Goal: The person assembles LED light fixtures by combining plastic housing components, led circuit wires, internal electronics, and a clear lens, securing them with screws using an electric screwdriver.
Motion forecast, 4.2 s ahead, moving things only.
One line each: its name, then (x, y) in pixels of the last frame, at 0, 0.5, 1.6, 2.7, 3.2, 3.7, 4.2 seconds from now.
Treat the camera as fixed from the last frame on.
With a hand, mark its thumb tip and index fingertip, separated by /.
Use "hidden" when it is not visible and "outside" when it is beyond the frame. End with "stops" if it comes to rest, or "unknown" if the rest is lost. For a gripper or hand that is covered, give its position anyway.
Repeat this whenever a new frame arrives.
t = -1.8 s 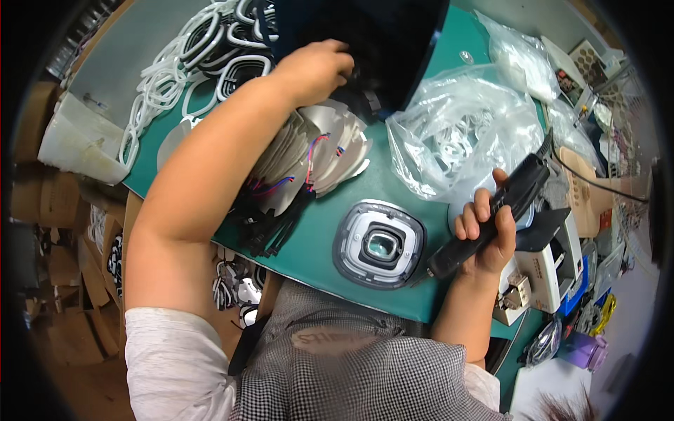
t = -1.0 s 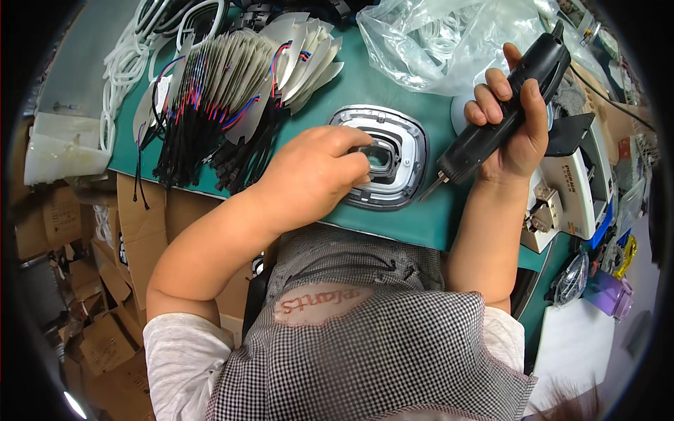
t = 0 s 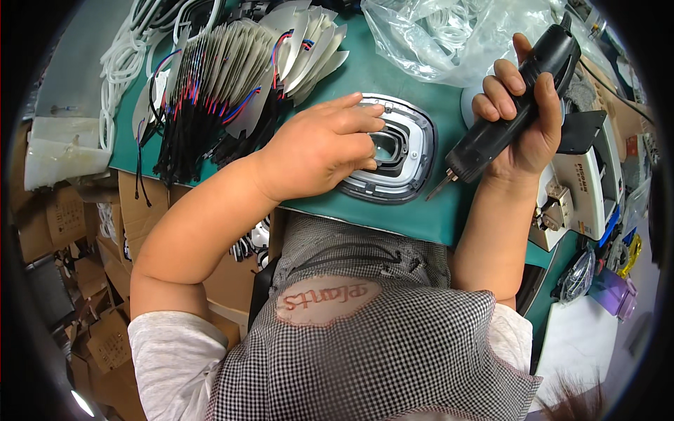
black electric screwdriver: (514, 103) (513, 108) (575, 181) (607, 324) (606, 300) (602, 292) (576, 267)
black and white square lamp housing: (383, 147) (386, 148) (398, 163) (398, 163) (398, 163) (398, 163) (407, 163)
small black ring insert: (383, 146) (386, 145) (401, 160) (401, 160) (401, 160) (401, 160) hidden
white LED board with wires: (153, 107) (153, 107) (201, 57) hidden (140, 108) (312, 136) (401, 165)
left hand: (366, 163)/(369, 154) (365, 160)/(369, 150) (156, 70)/(146, 60) unknown
right hand: (552, 86)/(512, 34) (550, 86)/(509, 34) (617, 210)/(608, 97) unknown

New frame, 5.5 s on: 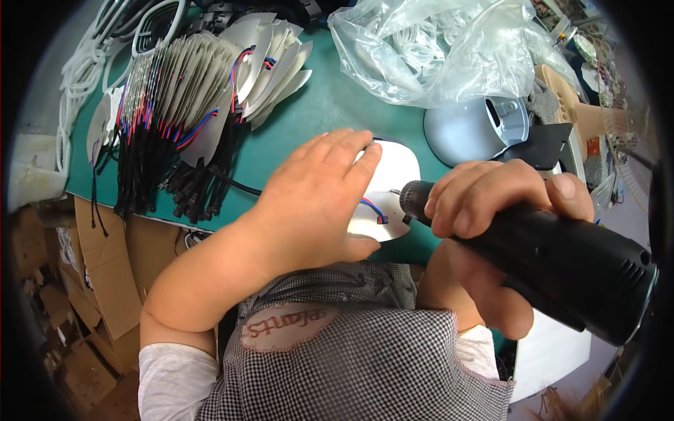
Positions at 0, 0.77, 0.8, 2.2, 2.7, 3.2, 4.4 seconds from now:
black electric screwdriver: (527, 247) (591, 282) (589, 281) (531, 267) (498, 245) (479, 225) (562, 270)
black and white square lamp housing: (374, 189) (388, 195) (388, 194) (374, 190) (384, 189) stops
white LED board with wires: (373, 189) (397, 197) (398, 196) (368, 191) (378, 190) stops
left hand: (362, 234)/(378, 148) (371, 236)/(401, 156) (372, 235)/(402, 156) (362, 238)/(339, 141) (362, 245)/(354, 144) (360, 244)/(353, 141) (371, 247)/(359, 142)
right hand: (516, 354)/(591, 155) (608, 346)/(632, 263) (607, 345)/(631, 263) (553, 393)/(635, 221) (513, 380)/(600, 200) (489, 374)/(581, 165) (586, 364)/(637, 231)

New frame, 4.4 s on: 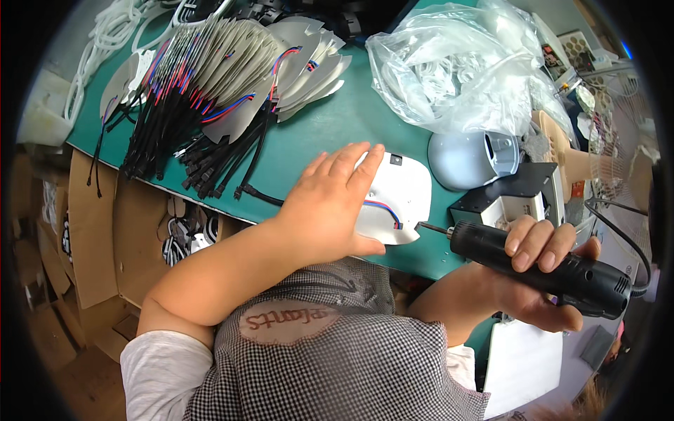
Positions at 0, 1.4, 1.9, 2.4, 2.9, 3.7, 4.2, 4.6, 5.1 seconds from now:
black electric screwdriver: (539, 265) (533, 257) (496, 213) (465, 190) (477, 197) (508, 215) (518, 233) (542, 261) (540, 271)
black and white square lamp housing: (383, 196) (182, 259) hidden hidden hidden hidden hidden hidden hidden
white LED board with wires: (383, 197) (196, 256) hidden hidden hidden hidden hidden hidden hidden
black and white square lamp housing: hidden hidden outside outside outside (342, 202) (358, 211) (227, 104) (128, 102)
left hand: (369, 246)/(377, 150) (164, 261)/(186, 257) (94, 224)/(95, 214) unknown
right hand: (566, 347)/(602, 234) (586, 301)/(587, 211) (555, 233)/(530, 154) (506, 185)/(485, 140) (512, 200)/(487, 148) (560, 218)/(541, 155) (564, 243)/(553, 176) (580, 285)/(586, 205) (577, 283)/(580, 225)

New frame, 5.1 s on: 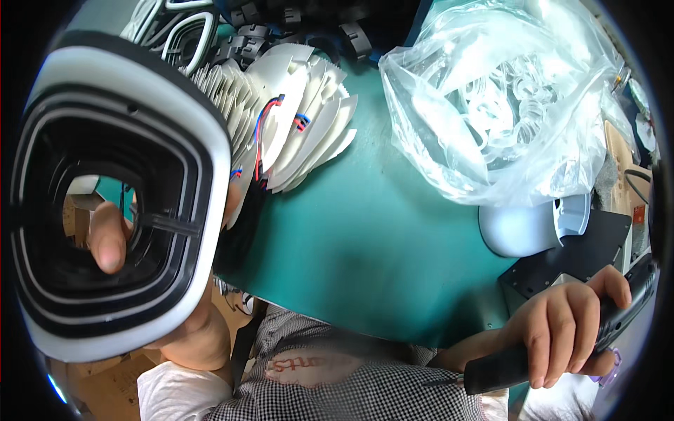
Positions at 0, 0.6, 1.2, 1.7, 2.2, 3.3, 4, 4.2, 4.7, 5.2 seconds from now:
black electric screwdriver: (569, 339) (581, 291) (500, 235) (439, 163) (480, 320) (480, 320) (480, 320) (474, 332) hidden hidden
black and white square lamp housing: (118, 200) (182, 213) (314, 189) (301, 160) (314, 158) (461, 178) (482, 195) (469, 138) hidden outside
white foam sheet: (558, 400) (558, 400) (558, 400) (558, 400) (558, 400) hidden outside (513, 290) (460, 329) (371, 309)
left hand: (80, 326)/(99, 264) (175, 268)/(183, 223) (309, 265)/(300, 227) (303, 217)/(296, 196) (303, 226)/(301, 197) (446, 162)/(489, 189) (508, 184)/(535, 184) (490, 112)/(524, 113) unknown
right hand: (605, 356)/(624, 284) (586, 335)/(574, 217) (513, 253)/(511, 155) (411, 186)/(446, 121) outside unknown

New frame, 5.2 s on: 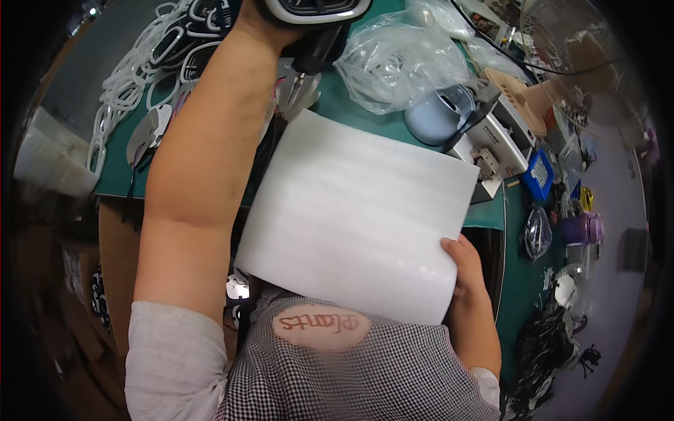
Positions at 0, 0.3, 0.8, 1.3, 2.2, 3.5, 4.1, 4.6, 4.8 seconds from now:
black electric screwdriver: (321, 42) (308, 54) (315, 61) (324, 70) (318, 80) (353, 164) (411, 133) (477, 139) (484, 142)
black and white square lamp housing: (314, 4) (297, 12) (292, 10) (298, 19) (302, 32) (363, 105) (327, 140) (357, 173) (355, 175)
white foam sheet: (356, 216) (343, 215) (352, 209) (362, 192) (360, 188) (359, 177) stops
white and black screw feeder machine: (495, 137) (495, 137) (495, 137) (491, 134) (496, 118) stops
left hand: outside outside outside outside (272, 10)/(292, 17) (358, 103)/(364, 102) (340, 118)/(322, 128) (361, 203)/(359, 175) (350, 200)/(348, 173)
right hand: (444, 242)/(434, 232) (428, 242)/(416, 237) (437, 174)/(426, 173) (434, 146)/(429, 154) (437, 160)/(458, 131) (403, 98)/(389, 93) (424, 95)/(394, 91) (524, 114)/(481, 74) (503, 128)/(505, 90)

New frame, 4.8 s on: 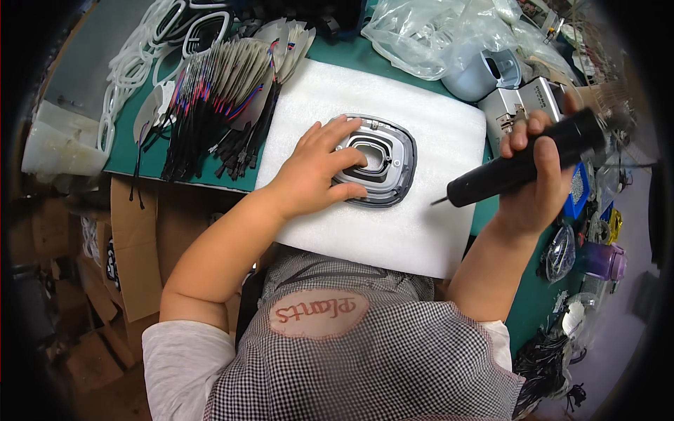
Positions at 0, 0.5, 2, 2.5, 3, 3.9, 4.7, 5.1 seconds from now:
black electric screwdriver: (524, 160) (550, 154) (495, 89) (532, 90) (541, 96) (510, 91) (525, 99) (529, 98)
black and white square lamp housing: (371, 161) (376, 140) (380, 126) (380, 126) (389, 105) (395, 117) (379, 138) (379, 138)
white foam sheet: (371, 168) (371, 168) (380, 148) (381, 132) stops
pale blue plastic shell: (480, 75) (480, 75) (485, 60) (483, 52) stops
left hand: (358, 193)/(359, 163) (367, 169)/(370, 141) (445, 78)/(445, 74) (423, 60)/(424, 51) (378, 131)/(354, 70) (391, 149)/(381, 103) (427, 30)/(427, 20) (437, 26)/(432, 21)
right hand: (552, 148)/(559, 93) (595, 134)/(600, 104) (521, 74)/(511, 48) (558, 78)/(553, 43) (591, 87)/(576, 45) (498, 65)/(528, 59) (513, 78)/(527, 78) (515, 79)/(526, 77)

